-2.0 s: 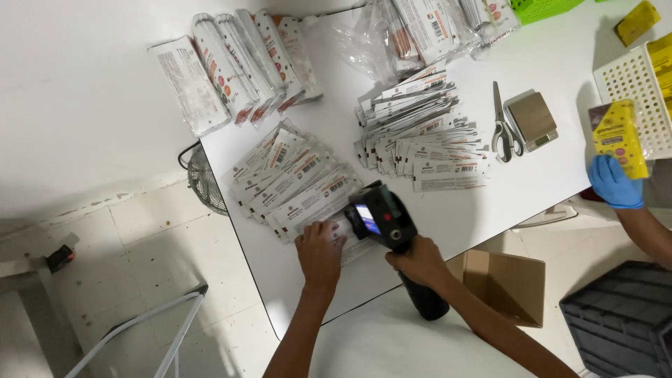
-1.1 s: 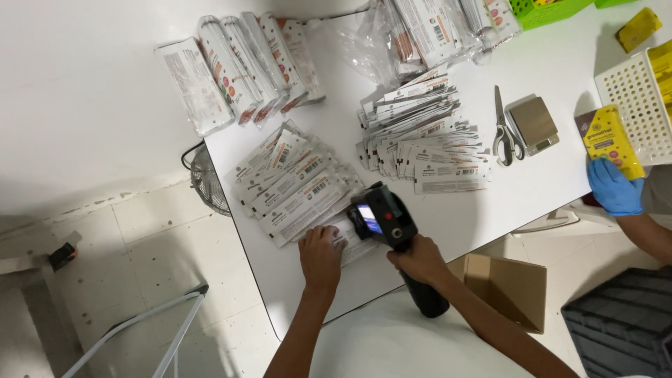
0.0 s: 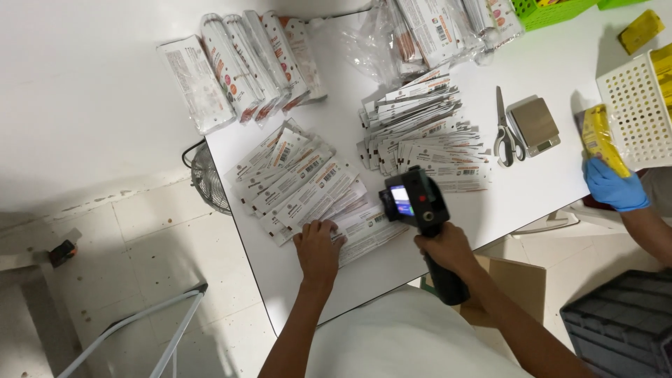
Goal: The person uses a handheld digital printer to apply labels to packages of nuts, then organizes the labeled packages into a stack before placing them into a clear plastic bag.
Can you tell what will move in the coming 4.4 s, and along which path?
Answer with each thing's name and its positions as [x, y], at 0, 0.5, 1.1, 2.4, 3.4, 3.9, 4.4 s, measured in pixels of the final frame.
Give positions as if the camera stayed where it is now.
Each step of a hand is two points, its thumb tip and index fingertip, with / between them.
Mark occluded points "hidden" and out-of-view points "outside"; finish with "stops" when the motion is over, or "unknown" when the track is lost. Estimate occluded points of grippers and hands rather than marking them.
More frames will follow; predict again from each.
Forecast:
black handheld label printer: [425, 216] [423, 222] [439, 213] [398, 229] [431, 218] [398, 225] [412, 226]
white printed nut packet: [362, 229] [323, 196] [317, 196] hidden hidden hidden hidden
left hand: [343, 237]/[335, 232] [312, 217]/[302, 213] [334, 230]/[331, 228] [344, 240]/[338, 235] [338, 234]/[333, 228] [341, 232]/[337, 225] [336, 231]/[330, 225]
right hand: [415, 241]/[423, 250] [409, 249]/[419, 255] [419, 234]/[430, 247] [394, 254]/[402, 261] [413, 241]/[425, 251] [393, 248]/[403, 254] [405, 253]/[415, 260]

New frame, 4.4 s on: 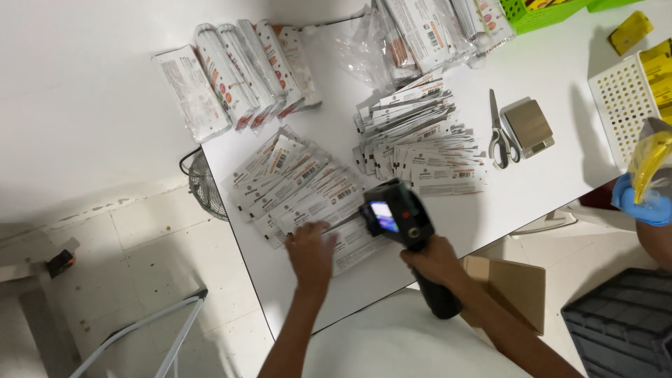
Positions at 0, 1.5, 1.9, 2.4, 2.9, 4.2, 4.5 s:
black handheld label printer: [408, 230] [440, 230] [392, 236] [451, 222] [456, 235] [469, 242] [455, 235]
white printed nut packet: hidden [333, 204] [318, 203] hidden hidden hidden hidden
left hand: [334, 236]/[327, 230] [308, 219]/[300, 210] [344, 244]/[336, 239] [337, 247]/[333, 242] [337, 246]/[332, 240] [413, 273]/[393, 221] unknown
right hand: [402, 257]/[413, 264] [422, 253]/[432, 262] [390, 260]/[397, 265] [430, 244]/[440, 259] [431, 255]/[443, 271] [443, 260]/[454, 273] [434, 256]/[443, 266]

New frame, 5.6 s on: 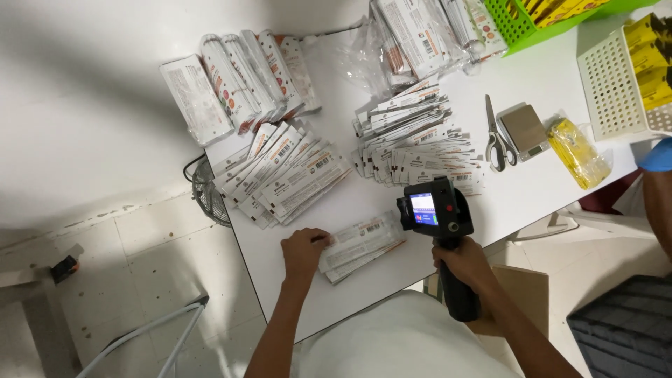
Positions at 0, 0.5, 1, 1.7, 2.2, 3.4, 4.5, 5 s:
black handheld label printer: [445, 227] [394, 240] [429, 226] [426, 229] [408, 231] [423, 223] [395, 236] [414, 231]
white printed nut packet: [359, 242] [317, 212] hidden hidden hidden hidden hidden hidden
white printed nut packet: hidden [356, 248] [330, 215] [315, 209] hidden hidden hidden hidden
white printed nut packet: hidden hidden [359, 245] [339, 219] [320, 211] hidden hidden hidden
white printed nut packet: hidden hidden hidden hidden hidden hidden [356, 249] [321, 213]
left hand: [333, 238]/[331, 238] [337, 241]/[329, 234] [309, 228]/[307, 222] [317, 230]/[313, 224] [339, 244]/[332, 241] [308, 226]/[301, 223] [335, 243]/[329, 242] [308, 227]/[299, 219]
right hand: [427, 248]/[436, 260] [389, 266]/[398, 272] [411, 252]/[421, 260] [410, 252]/[419, 260] [401, 258]/[411, 264] [405, 247]/[417, 259] [391, 261]/[400, 268] [403, 258]/[412, 264]

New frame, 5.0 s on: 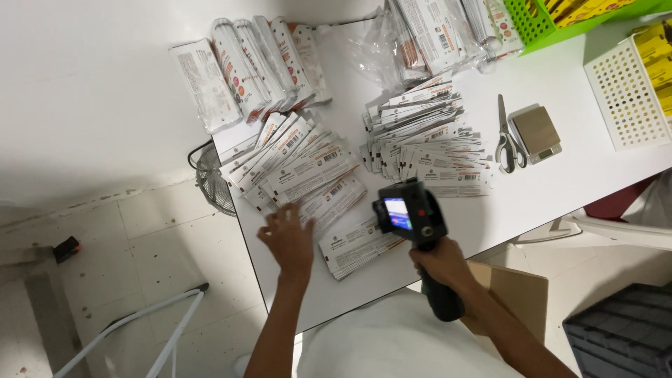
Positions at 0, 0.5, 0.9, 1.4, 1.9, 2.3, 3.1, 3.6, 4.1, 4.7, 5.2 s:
black handheld label printer: [421, 230] [432, 222] [393, 238] [441, 220] [396, 237] [437, 224] [428, 227] [409, 226] [395, 237] [422, 227] [427, 223]
white printed nut packet: hidden hidden hidden hidden [360, 243] [346, 221] hidden hidden hidden hidden hidden
white printed nut packet: hidden hidden hidden hidden hidden [365, 246] [336, 212] [321, 212] hidden hidden hidden
white printed nut packet: hidden hidden hidden hidden hidden hidden hidden hidden [359, 243] [326, 206] [320, 207]
left hand: [314, 221]/[305, 212] [330, 232]/[327, 233] [345, 241]/[338, 235] [327, 233]/[324, 233] [344, 246]/[337, 239] [322, 234]/[316, 231] [317, 228]/[312, 223] [342, 243]/[338, 237] [345, 240]/[336, 231] [318, 228]/[309, 219] [338, 242]/[336, 239]
right hand: [409, 256]/[417, 262] [415, 248]/[425, 258] [387, 263]/[398, 270] [421, 243]/[430, 252] [393, 262]/[400, 268] [417, 249]/[426, 256] [414, 252]/[423, 259] [401, 253]/[412, 261] [393, 262]/[401, 267] [411, 253]/[421, 261] [413, 250]/[422, 258]

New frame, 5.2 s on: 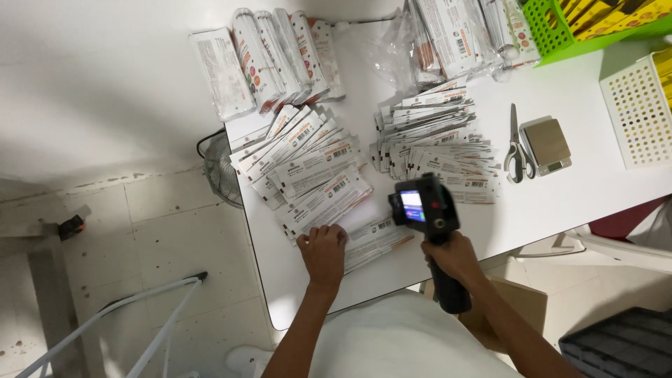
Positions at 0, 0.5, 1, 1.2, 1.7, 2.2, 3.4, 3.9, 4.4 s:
black handheld label printer: [434, 224] [396, 235] [431, 226] [398, 238] [435, 224] [419, 225] [405, 235] [448, 220] [460, 235]
white printed nut packet: hidden [363, 240] [337, 206] [327, 203] hidden hidden hidden hidden hidden
white printed nut packet: hidden hidden [366, 242] [366, 242] [340, 208] [325, 205] hidden hidden hidden
left hand: [342, 238]/[341, 234] [348, 241]/[342, 234] [318, 223]/[314, 217] [350, 243]/[344, 231] [322, 223]/[316, 220] [348, 241]/[343, 235] [343, 234]/[338, 228] [347, 242]/[345, 239] [358, 228]/[342, 207]
right hand: [418, 249]/[426, 259] [394, 262]/[401, 268] [416, 252]/[425, 260] [395, 262]/[403, 268] [420, 249]/[431, 259] [411, 252]/[421, 260] [400, 261]/[410, 269] [430, 245]/[438, 255] [441, 256]/[448, 265]

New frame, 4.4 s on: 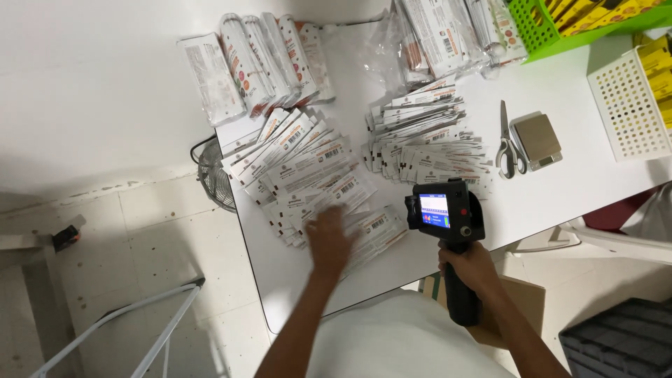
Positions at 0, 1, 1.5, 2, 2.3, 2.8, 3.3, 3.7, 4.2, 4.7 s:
black handheld label printer: [454, 230] [437, 241] [403, 250] [445, 242] [399, 248] [453, 240] [453, 242] [461, 245] [439, 244] [410, 231]
white printed nut packet: hidden hidden [365, 251] [347, 213] [333, 210] hidden hidden hidden hidden hidden
white printed nut packet: hidden hidden hidden hidden hidden hidden [374, 250] [374, 250] [342, 207] [326, 213]
left hand: [353, 227]/[336, 207] [345, 245]/[342, 242] [353, 250]/[346, 241] [327, 225]/[321, 225] [351, 248]/[345, 240] [345, 244]/[344, 242] [422, 271]/[424, 254] [352, 244]/[342, 235] [320, 217]/[314, 202] [352, 242]/[347, 234]
right hand: [435, 252]/[442, 261] [419, 267]/[430, 275] [395, 276]/[404, 283] [427, 266]/[435, 274] [394, 274]/[404, 282] [431, 260]/[441, 276] [430, 259]/[438, 273] [438, 260]/[445, 276] [420, 264]/[431, 276] [407, 256]/[417, 262]

